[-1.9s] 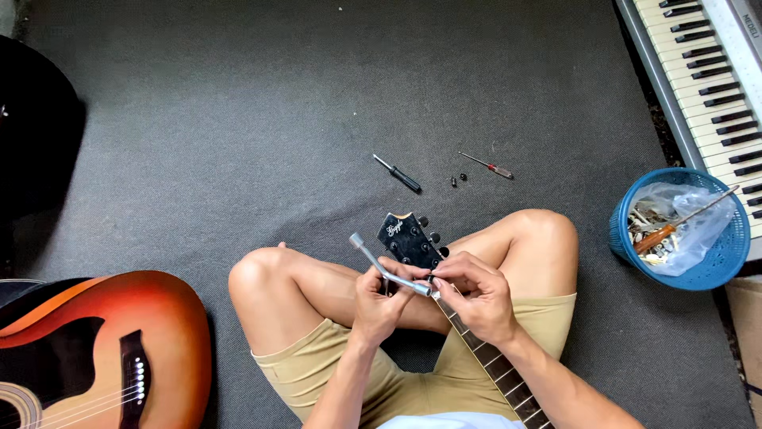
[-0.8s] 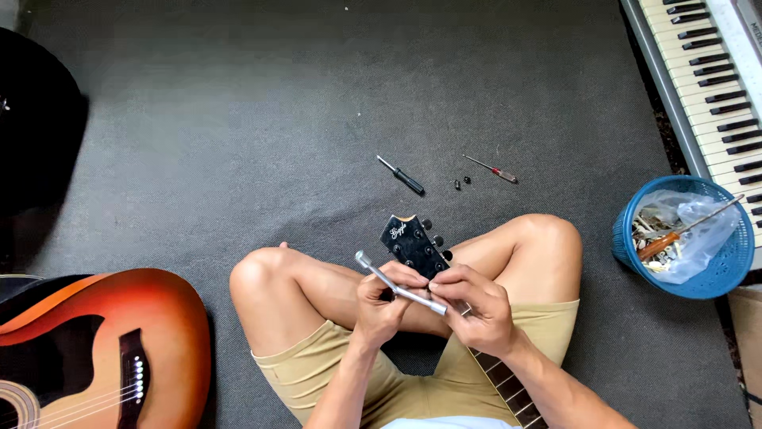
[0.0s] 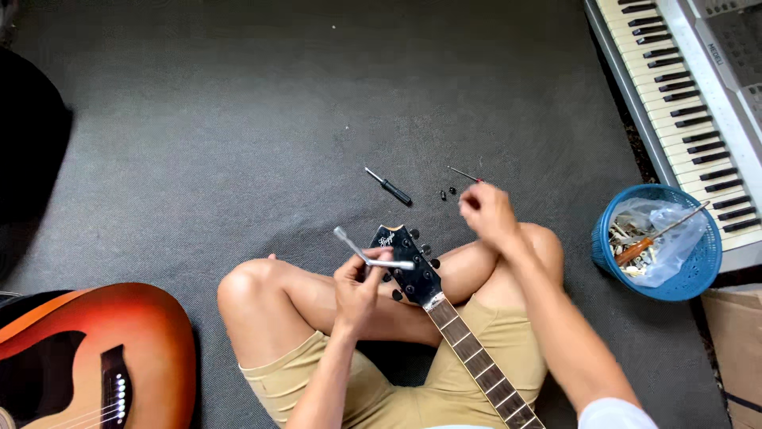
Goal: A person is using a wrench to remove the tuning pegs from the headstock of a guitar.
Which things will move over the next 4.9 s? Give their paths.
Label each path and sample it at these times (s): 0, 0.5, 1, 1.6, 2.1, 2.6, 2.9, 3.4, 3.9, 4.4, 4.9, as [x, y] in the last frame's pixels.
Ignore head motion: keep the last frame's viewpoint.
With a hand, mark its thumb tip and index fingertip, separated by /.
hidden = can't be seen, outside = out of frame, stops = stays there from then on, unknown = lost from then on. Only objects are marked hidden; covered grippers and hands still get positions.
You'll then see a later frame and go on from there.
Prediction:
silver Y-shaped socket wrench: [368, 261] [346, 254] [363, 243] [376, 243] [370, 249] [369, 253] [370, 261] [370, 264] [369, 263] [370, 263] [374, 273]
guitar with black headstock: [448, 319] [448, 319] [442, 318] [437, 321] [438, 320] [437, 320] [436, 321] [437, 322] [444, 318] [435, 318] [431, 320]
small black tuning peg bushing: [447, 220] [461, 191] stops
left hand: [388, 258]/[389, 255] [339, 253]/[363, 244] [359, 241]/[373, 219] [356, 254]/[350, 237] [378, 256]/[373, 241] [379, 255]/[373, 239] [380, 262]/[372, 238] [385, 263]/[372, 240] [387, 248]/[392, 246] [395, 254]/[392, 244] [388, 254]/[390, 244]
right hand: [464, 200]/[463, 200] [465, 191]/[462, 185] [396, 242]/[384, 226] [392, 248]/[386, 245] [385, 252]/[381, 252] [385, 258]/[380, 257] [390, 252]/[381, 254] [398, 261]/[379, 258] [383, 258]/[386, 258] [397, 261]/[390, 258] [383, 259]/[382, 259]

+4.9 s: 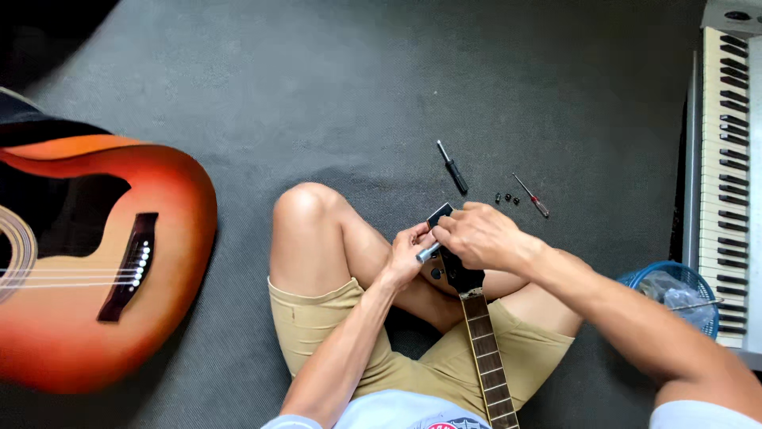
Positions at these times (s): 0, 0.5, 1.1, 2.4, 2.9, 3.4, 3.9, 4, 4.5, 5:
silver Y-shaped socket wrench: [435, 247] [447, 224] [451, 215] [475, 210] [465, 212] [455, 213] [447, 223] [446, 230] [453, 242] [472, 209]
left hand: [440, 233]/[443, 225] [442, 227]/[446, 224] [443, 228]/[446, 224] [458, 227]/[460, 214] [455, 230]/[456, 215] [456, 229]/[457, 215] [454, 232]/[457, 224] [456, 236]/[459, 223] [453, 235]/[458, 221] [460, 232]/[460, 219]
right hand: [450, 237]/[448, 237] [459, 238]/[467, 239] [452, 229]/[466, 241] [464, 222]/[471, 230] [453, 227]/[461, 230] [448, 228]/[455, 230] [449, 235]/[456, 235] [451, 234]/[455, 235] [464, 230]/[471, 231] [478, 223]/[491, 222]

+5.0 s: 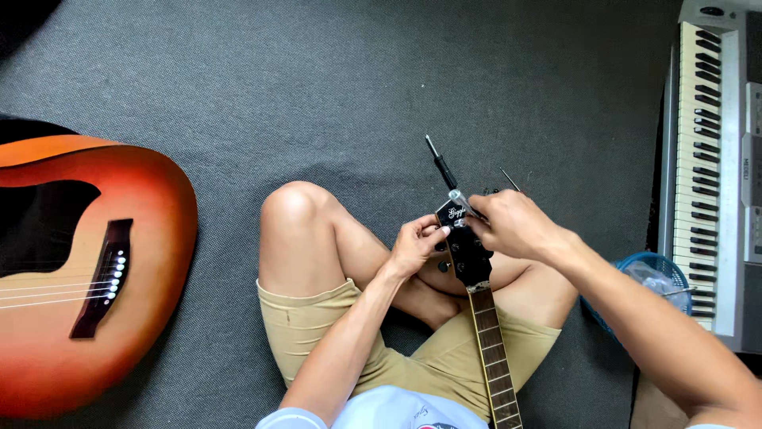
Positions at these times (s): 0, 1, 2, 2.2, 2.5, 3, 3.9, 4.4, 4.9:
silver Y-shaped socket wrench: [468, 209] [465, 207] [443, 225] [447, 229] [448, 227] [445, 237] [447, 232] [436, 232] [456, 254]
right hand: [474, 223]/[487, 222] [460, 224]/[467, 235] [468, 230]/[462, 228] [470, 231]/[464, 231] [467, 227]/[469, 233] [460, 226]/[465, 233] [455, 220]/[460, 219] [458, 225]/[458, 227] [460, 236]/[461, 233]

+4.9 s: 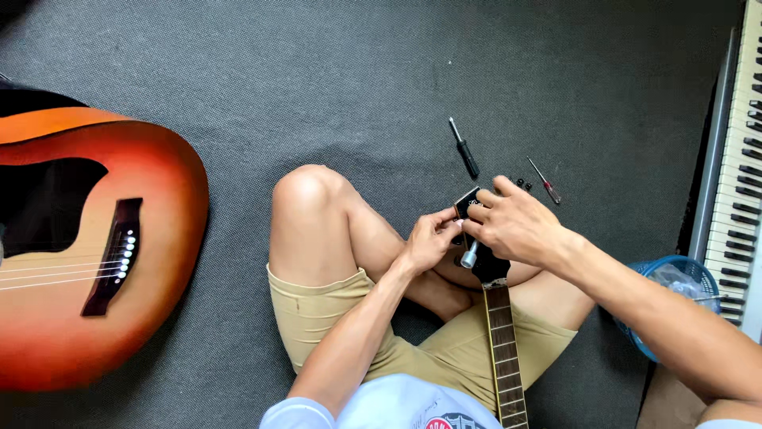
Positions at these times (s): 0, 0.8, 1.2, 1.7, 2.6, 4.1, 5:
silver Y-shaped socket wrench: [473, 248] [493, 203] [489, 200] [479, 204] [472, 203] [516, 211] [482, 202]
right hand: [479, 230]/[480, 226] [493, 219]/[501, 223] [488, 217]/[496, 223] [481, 219]/[490, 224] [474, 219]/[482, 214] [518, 222]/[521, 223] [485, 219]/[492, 218]

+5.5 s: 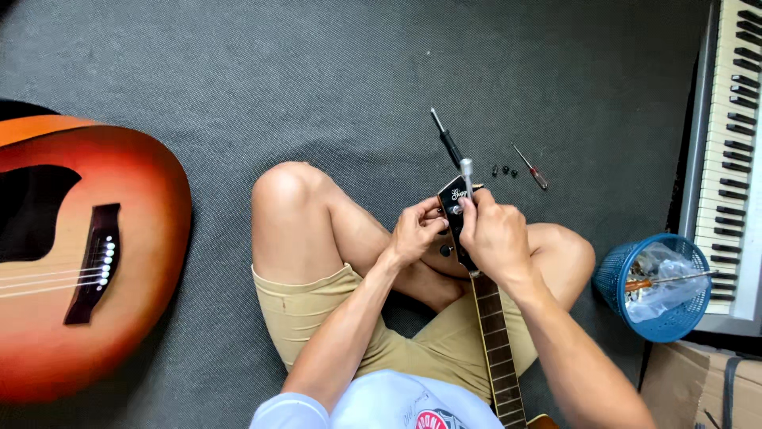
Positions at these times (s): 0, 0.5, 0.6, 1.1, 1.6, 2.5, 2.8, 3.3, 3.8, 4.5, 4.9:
silver Y-shaped socket wrench: [469, 191] [462, 190] [464, 190] [459, 199] [491, 204] [498, 196] [496, 193] [496, 197] [496, 196] [510, 232] [543, 186]
guitar with black headstock: [487, 294] [486, 292] [485, 292] [493, 292] [527, 289] stops
left hand: [451, 225]/[452, 197] [447, 219]/[449, 199] [446, 219]/[448, 198] [455, 216]/[455, 193] [487, 207]/[489, 194] [500, 201]/[502, 186] [498, 200]/[501, 184] [498, 199]/[501, 184] [495, 204]/[498, 189] [491, 210]/[495, 194] [501, 204]/[502, 192]
right hand: [464, 200]/[474, 206] [457, 206]/[468, 212] [457, 207]/[470, 212] [464, 215]/[473, 217] [503, 209]/[501, 200] [506, 199]/[510, 199] [506, 195]/[508, 198] [509, 199]/[511, 199] [507, 199]/[508, 199] [502, 204]/[514, 210] [562, 190]/[551, 182]

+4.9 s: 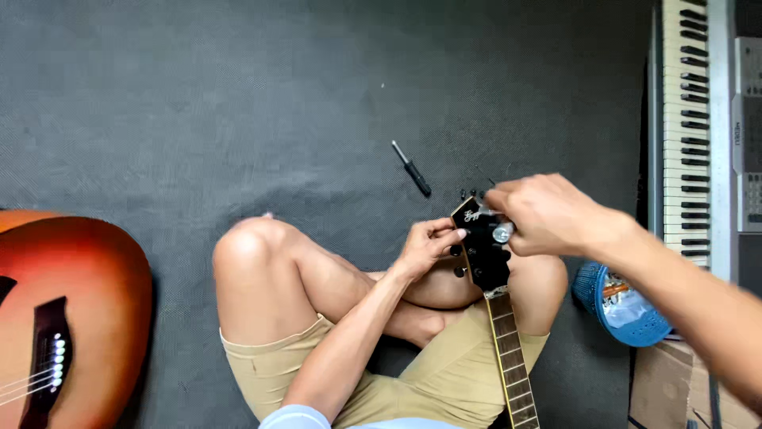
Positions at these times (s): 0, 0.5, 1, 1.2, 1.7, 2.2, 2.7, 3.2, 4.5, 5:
silver Y-shaped socket wrench: [501, 224] [465, 232] [447, 234] [447, 230] [446, 249] [441, 247] [448, 252] [440, 255] [513, 253] [471, 238]
guitar with black headstock: [501, 311] [486, 318] [486, 318] [486, 318] [486, 319] [488, 326] [482, 330] [480, 324] [498, 337] [514, 346]
left hand: [467, 235]/[469, 220] [448, 246]/[447, 228] [441, 242]/[443, 228] [442, 243]/[446, 228] [443, 245]/[445, 229] [430, 245]/[411, 204] [446, 247]/[445, 231] [441, 242]/[446, 226] [449, 252]/[454, 243] [455, 248]/[450, 237]
right hand: [519, 228]/[508, 219] [476, 246]/[482, 243] [462, 244]/[467, 246] [459, 245]/[466, 245] [473, 249]/[469, 250] [472, 253]/[466, 248] [461, 254]/[459, 246] [456, 255]/[455, 247] [504, 262]/[499, 244] [481, 250]/[481, 242]

